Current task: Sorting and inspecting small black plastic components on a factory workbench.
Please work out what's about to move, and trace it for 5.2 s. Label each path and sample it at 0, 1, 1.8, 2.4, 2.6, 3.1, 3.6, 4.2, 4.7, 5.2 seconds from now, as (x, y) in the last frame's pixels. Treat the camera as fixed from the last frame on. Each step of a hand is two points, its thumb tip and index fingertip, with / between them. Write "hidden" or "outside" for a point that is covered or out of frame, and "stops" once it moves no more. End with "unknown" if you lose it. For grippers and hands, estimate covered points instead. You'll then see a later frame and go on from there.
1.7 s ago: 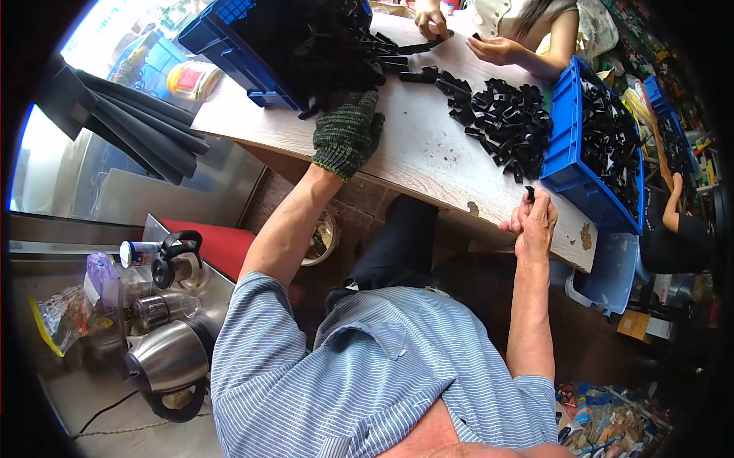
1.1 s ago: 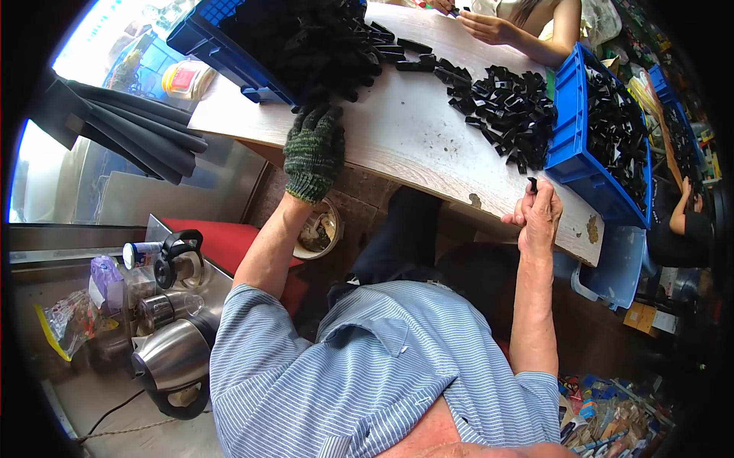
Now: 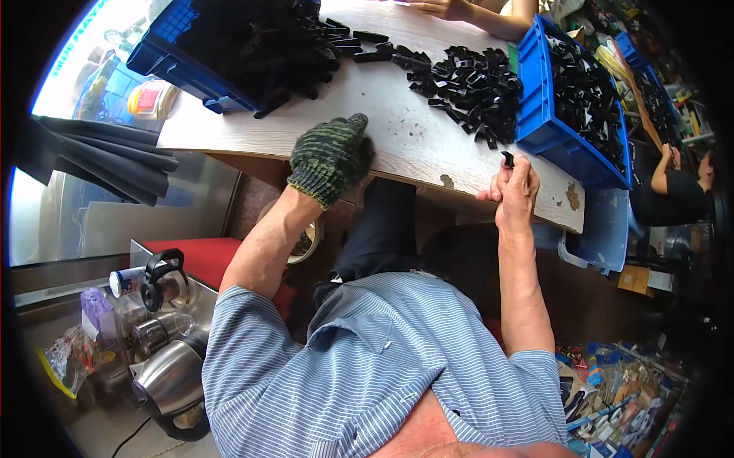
long black plastic housing: (366, 149) (499, 171) hidden hidden hidden hidden hidden hidden hidden hidden
long black plastic housing: hidden hidden hidden hidden hidden hidden hidden hidden (351, 121) (384, 122)
left hand: (361, 140)/(358, 130) (486, 168)/(488, 159) (504, 177)/(506, 162) (450, 121)/(455, 112) (448, 119)/(449, 113) (500, 161)/(489, 156) (416, 120)/(386, 86) (322, 114)/(314, 102) (344, 127)/(345, 112) (374, 126)/(368, 112)
right hand: (520, 152)/(504, 169) (522, 157)/(506, 169) (519, 164)/(509, 177) (599, 183)/(584, 197) (622, 210)/(607, 212) (512, 151)/(500, 158) (513, 152)/(501, 169) stops

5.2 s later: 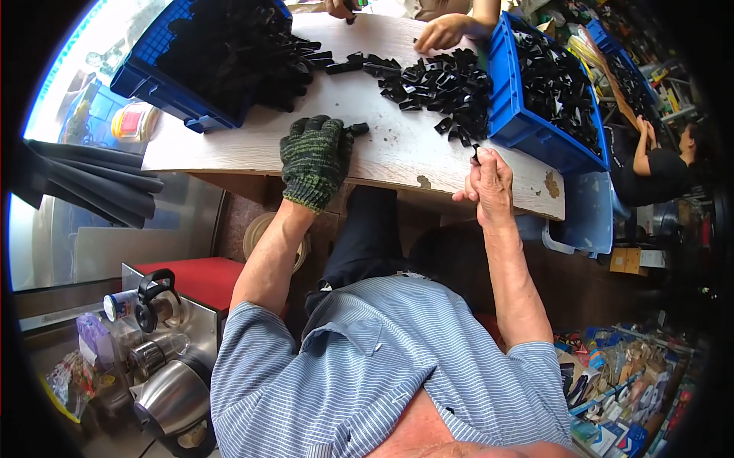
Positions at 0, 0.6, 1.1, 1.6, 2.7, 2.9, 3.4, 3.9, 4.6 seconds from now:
small black plastic clip: (476, 155) (456, 155) (458, 153) (446, 154) hidden hidden hidden hidden hidden
long black plastic housing: (356, 129) (449, 165) (455, 166) (438, 160) hidden hidden hidden hidden hidden
left hand: (346, 135)/(340, 122) (432, 161)/(436, 154) (446, 166)/(455, 148) (422, 154)/(429, 138) (441, 131)/(440, 126) (447, 129)/(441, 126) (472, 171)/(470, 138) (393, 137)/(394, 111) (315, 111)/(305, 106)
right hand: (482, 147)/(473, 163) (462, 152)/(460, 165) (461, 154)/(460, 172) (454, 150)/(452, 170) (595, 193)/(584, 199) (552, 162)/(541, 163) (479, 149)/(476, 155) (480, 146)/(474, 163) (487, 144)/(480, 165)

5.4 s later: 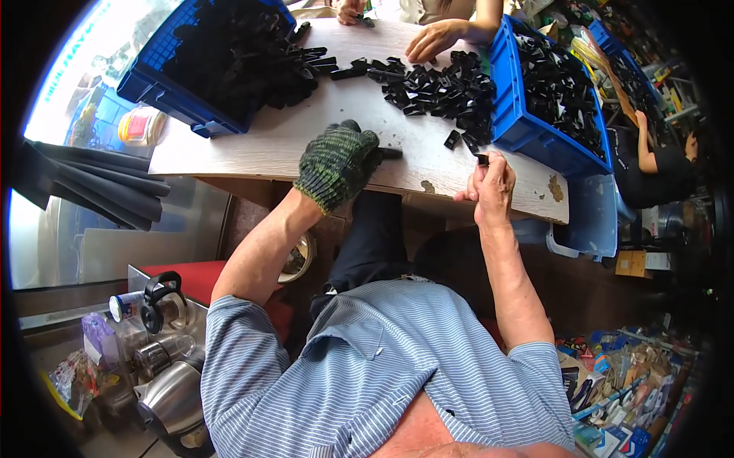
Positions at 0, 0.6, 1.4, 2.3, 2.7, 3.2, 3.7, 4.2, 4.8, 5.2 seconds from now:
small black plastic clip: (483, 160) (484, 160) (527, 168) hidden hidden hidden hidden hidden hidden hidden
long black plastic housing: (387, 153) (474, 167) (519, 166) hidden hidden hidden hidden hidden hidden hidden
long black plastic housing: hidden hidden hidden hidden hidden hidden (384, 133) (467, 169) (545, 178) (578, 184)
left hand: (379, 158)/(378, 153) (459, 166)/(462, 159) (456, 137)/(454, 126) (474, 145)/(468, 131) (466, 146)/(464, 124) (311, 100)/(303, 94) (381, 128)/(379, 107) (454, 167)/(454, 161) (484, 178)/(481, 159) (463, 146)/(469, 137)
right hand: (495, 150)/(481, 165) (499, 154)/(481, 164) (541, 163)/(526, 181) (481, 154)/(478, 156) (475, 152)/(471, 165) (486, 148)/(477, 163) (490, 147)/(480, 166) (499, 150)/(482, 160) (498, 159)/(489, 174) (592, 181)/(580, 190)

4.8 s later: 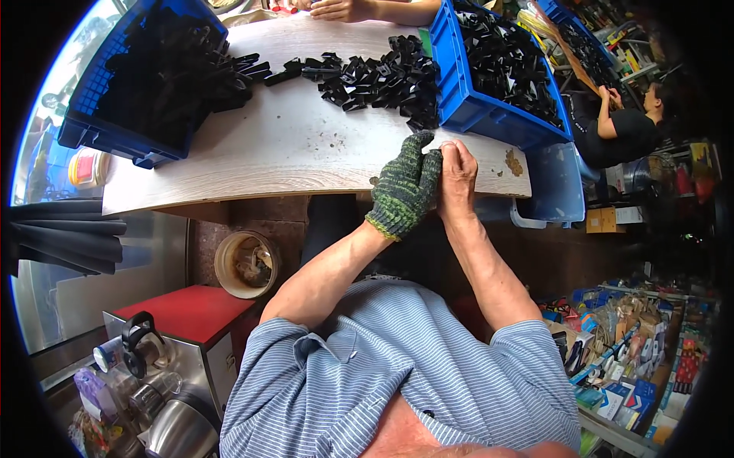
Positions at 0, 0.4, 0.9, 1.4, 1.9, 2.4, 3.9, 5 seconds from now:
long black plastic housing: (499, 155) (535, 155) hidden hidden hidden hidden hidden hidden
left hand: (434, 166)/(428, 146) (408, 135)/(414, 124) (430, 146)/(427, 138) (422, 162)/(421, 144) (208, 105)/(200, 86) (245, 113)/(249, 96) (301, 136)/(306, 119) (425, 151)/(426, 154)
right hand: (447, 143)/(439, 160) (550, 150)/(538, 160) (456, 136)/(441, 135) (436, 141)/(429, 159) (450, 135)/(438, 154) (450, 135)/(438, 154) (455, 134)/(438, 150) (461, 144)/(443, 154)

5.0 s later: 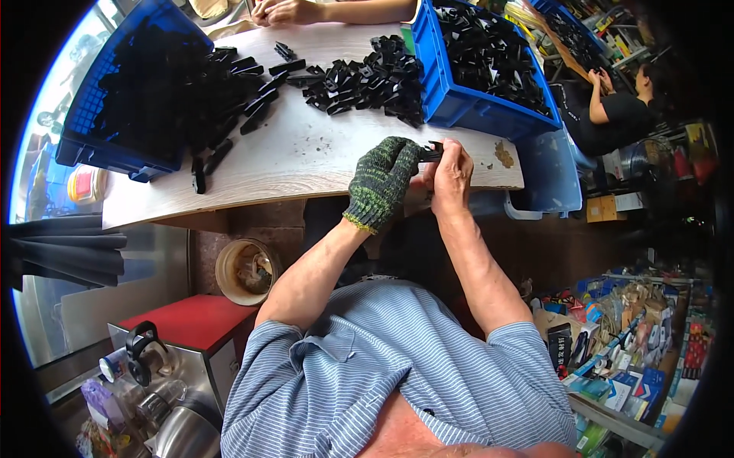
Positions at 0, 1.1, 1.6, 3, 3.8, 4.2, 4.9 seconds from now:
long black plastic housing: (428, 156) (539, 155) hidden hidden hidden hidden hidden
small black plastic clip: hidden hidden hidden (412, 146) (397, 148) hidden hidden
long black plastic housing: (218, 156) (218, 156) (218, 156) (321, 141) (393, 159) (398, 158) (407, 155)
left hand: (414, 148)/(416, 151) (344, 117)/(344, 114) (401, 130)/(400, 127) (312, 152)/(310, 140) (388, 153)/(390, 137) (396, 159)/(397, 140) (407, 165)/(402, 150)
right hand: (451, 139)/(434, 150) (563, 149)/(549, 152) (409, 131)/(401, 138) (418, 134)/(410, 151) (403, 141)/(404, 163) (406, 140)/(407, 164) (416, 140)/(416, 162)

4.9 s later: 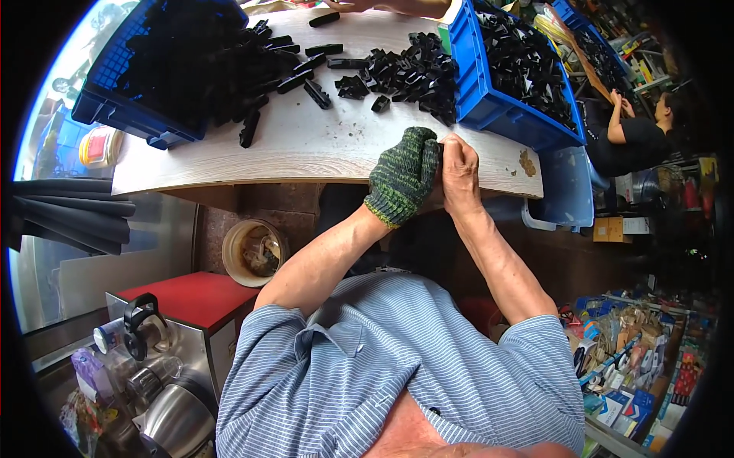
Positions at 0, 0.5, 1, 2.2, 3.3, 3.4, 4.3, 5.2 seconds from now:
small black plastic clip: (381, 104) (381, 104) (381, 104) (456, 146) (463, 145) (463, 145) (460, 151) hidden
long black plastic housing: (249, 128) (249, 128) (249, 128) (249, 128) hidden hidden (456, 158) (553, 165)
left hand: (435, 161)/(432, 146) (424, 147)/(422, 138) (413, 133)/(413, 126) (440, 154)/(432, 129) (320, 128)/(318, 115) (318, 127)/(315, 116) (442, 165)/(444, 139) (361, 102)/(356, 97)
right hand: (447, 137)/(445, 159) (454, 132)/(432, 153) (465, 140)/(449, 162) (466, 135)/(451, 150) (474, 135)/(464, 163) (474, 135)/(465, 162) (470, 146)/(461, 160) (575, 161)/(560, 170)

